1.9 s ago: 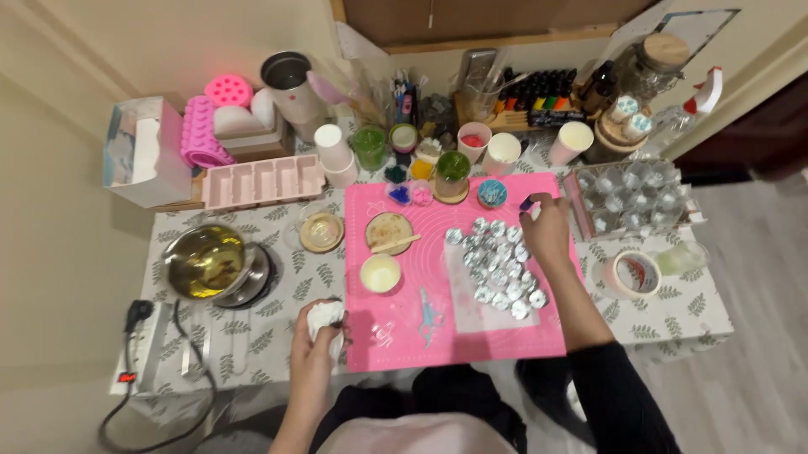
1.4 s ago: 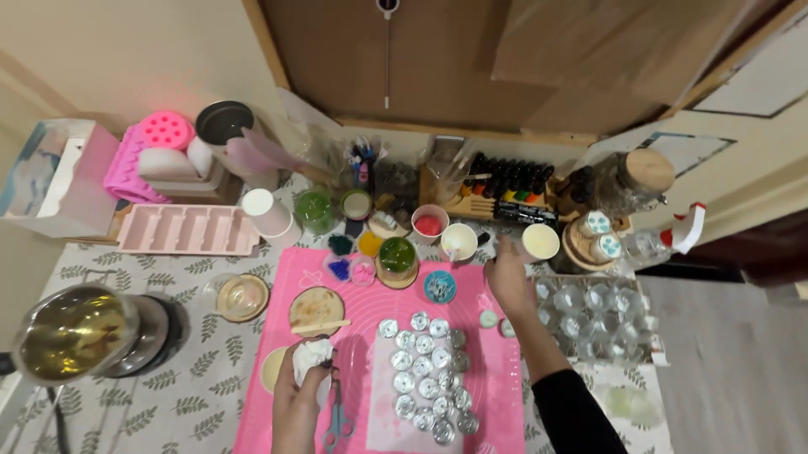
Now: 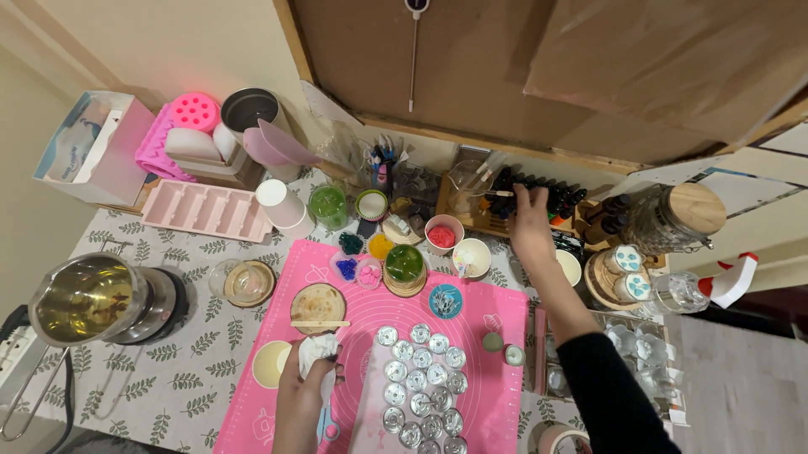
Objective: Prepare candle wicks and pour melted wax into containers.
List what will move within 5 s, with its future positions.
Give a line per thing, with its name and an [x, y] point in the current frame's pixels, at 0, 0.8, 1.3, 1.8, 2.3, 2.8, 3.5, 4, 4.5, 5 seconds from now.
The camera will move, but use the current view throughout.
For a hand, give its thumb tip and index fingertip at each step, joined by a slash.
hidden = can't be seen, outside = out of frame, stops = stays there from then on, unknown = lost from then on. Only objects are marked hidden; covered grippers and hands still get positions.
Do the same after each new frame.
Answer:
crumpled white tissue: [317, 353] outside outside outside hidden hidden hidden hidden hidden hidden
left hand: [328, 360]/[328, 342] outside/[379, 442] outside outside outside outside outside outside outside outside
right hand: [513, 218]/[514, 187] outside/[378, 453] outside outside outside outside outside outside outside outside

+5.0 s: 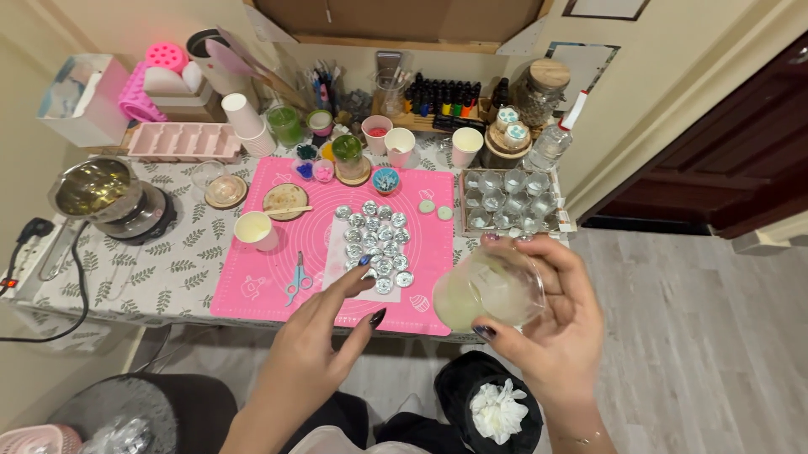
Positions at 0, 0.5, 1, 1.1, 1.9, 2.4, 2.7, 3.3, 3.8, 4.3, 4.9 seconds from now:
small glass beaker: [490, 290] [481, 346] [482, 358] [481, 361] [483, 356] [459, 361] [459, 363] [461, 349] [461, 341] [457, 341] [430, 313]
left hand: [371, 323]/[360, 266] [474, 426]/[434, 293] [482, 440]/[437, 297] [485, 437]/[432, 298] [471, 440]/[431, 303] [466, 402]/[410, 305] [457, 394]/[408, 311] [456, 390]/[412, 304] [462, 390]/[407, 302] [445, 390]/[419, 297] [428, 366]/[409, 268]
right hand: [478, 323]/[523, 245] [494, 396]/[520, 277] [515, 400]/[517, 286] [517, 400]/[512, 283] [482, 411]/[510, 284] [421, 394]/[530, 307] [412, 411]/[541, 321] [416, 397]/[535, 314] [430, 386]/[516, 292] [405, 396]/[486, 305] [419, 363]/[465, 284]

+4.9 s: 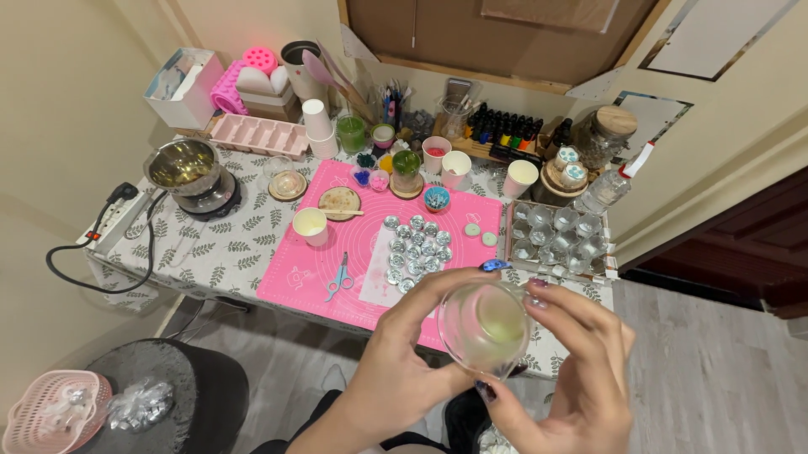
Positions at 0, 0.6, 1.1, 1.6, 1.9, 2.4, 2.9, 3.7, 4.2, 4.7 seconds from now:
small glass beaker: [485, 328] [482, 324] [532, 303] [579, 303] [587, 307] [566, 312] stops
pink paper cup: [311, 224] [311, 224] [311, 224] [311, 224] [311, 224] [311, 224] [311, 233] [294, 232] [296, 239] [303, 239]
steel wax melting pot: [183, 166] [183, 166] [183, 166] [183, 166] [183, 166] [183, 166] [183, 166] [183, 166] [193, 195] [186, 188]
left hand: [490, 372]/[482, 278] [472, 363]/[476, 288] [423, 327]/[393, 255] [346, 317]/[306, 260] [325, 306]/[289, 259] [145, 247]/[149, 224] [121, 204]/[118, 179] [106, 220]/[98, 203] [163, 242]/[163, 247] [163, 224]/[160, 234]
right hand: [478, 369]/[535, 302] [473, 348]/[500, 290] [560, 301]/[554, 300] [567, 302]/[596, 298] [575, 308]/[604, 308] [410, 298]/[437, 282] [285, 255]/[328, 226] [274, 234]/[298, 211] [265, 249]/[298, 212] [292, 266]/[325, 241]

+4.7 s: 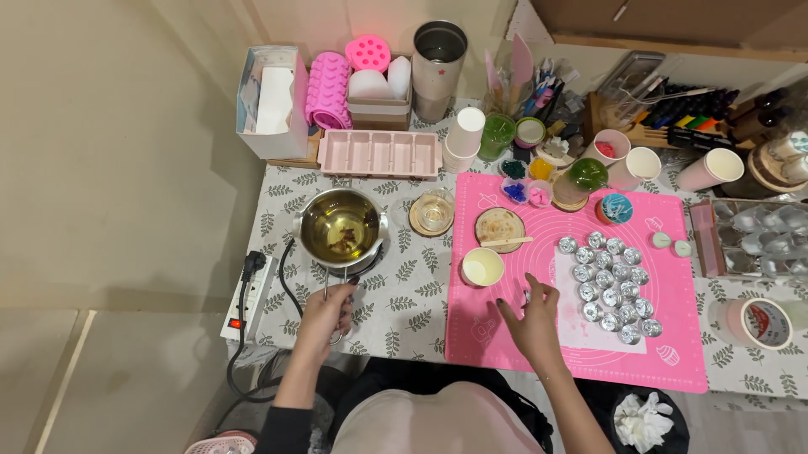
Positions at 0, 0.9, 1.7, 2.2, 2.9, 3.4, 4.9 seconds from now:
steel wax melting pot: [340, 228] [400, 240] [425, 261] [423, 257] [433, 258] stops
pale wooden stick: [508, 241] [508, 241] [508, 241] [508, 241] [504, 241] [528, 235] [663, 170]
left hand: [351, 288]/[351, 300] [407, 311]/[405, 330] [441, 328]/[440, 350] [443, 325]/[442, 346] [446, 328]/[443, 349] [444, 325]/[441, 347] [464, 328]/[465, 346]
right hand: [498, 308]/[528, 274] [540, 321]/[553, 298] [556, 317]/[555, 304] [535, 330]/[539, 324] [521, 241]/[532, 234] [546, 251]/[541, 250] [660, 184]/[665, 163]

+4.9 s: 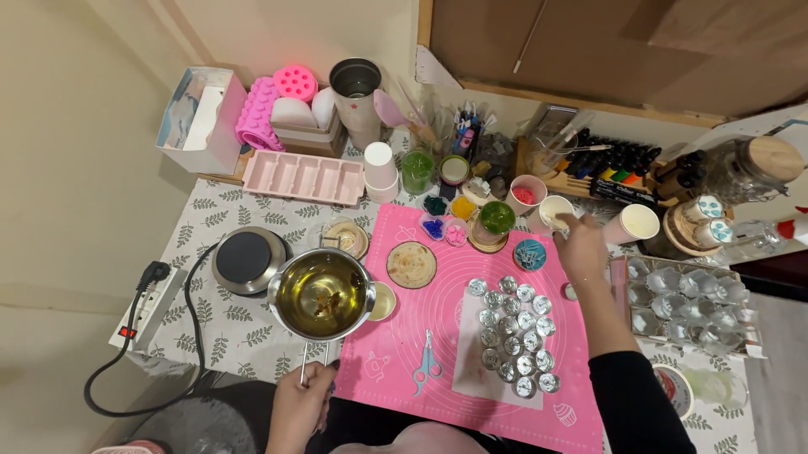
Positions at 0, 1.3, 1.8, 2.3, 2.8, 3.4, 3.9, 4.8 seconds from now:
steel wax melting pot: [321, 294] [332, 300] [336, 301] [339, 296] [342, 300] [343, 303] [339, 302] [332, 300]
wax-stained wooden stick: hidden [383, 305] [363, 315] [364, 311] [371, 296] [374, 314] [377, 298] [395, 325]
right hand: [559, 235]/[564, 214] [421, 306]/[419, 301] [386, 322]/[392, 327] [387, 323]/[392, 318] [392, 307]/[397, 301] [394, 318]/[398, 309] [405, 309]/[407, 300] [415, 361]/[415, 352]

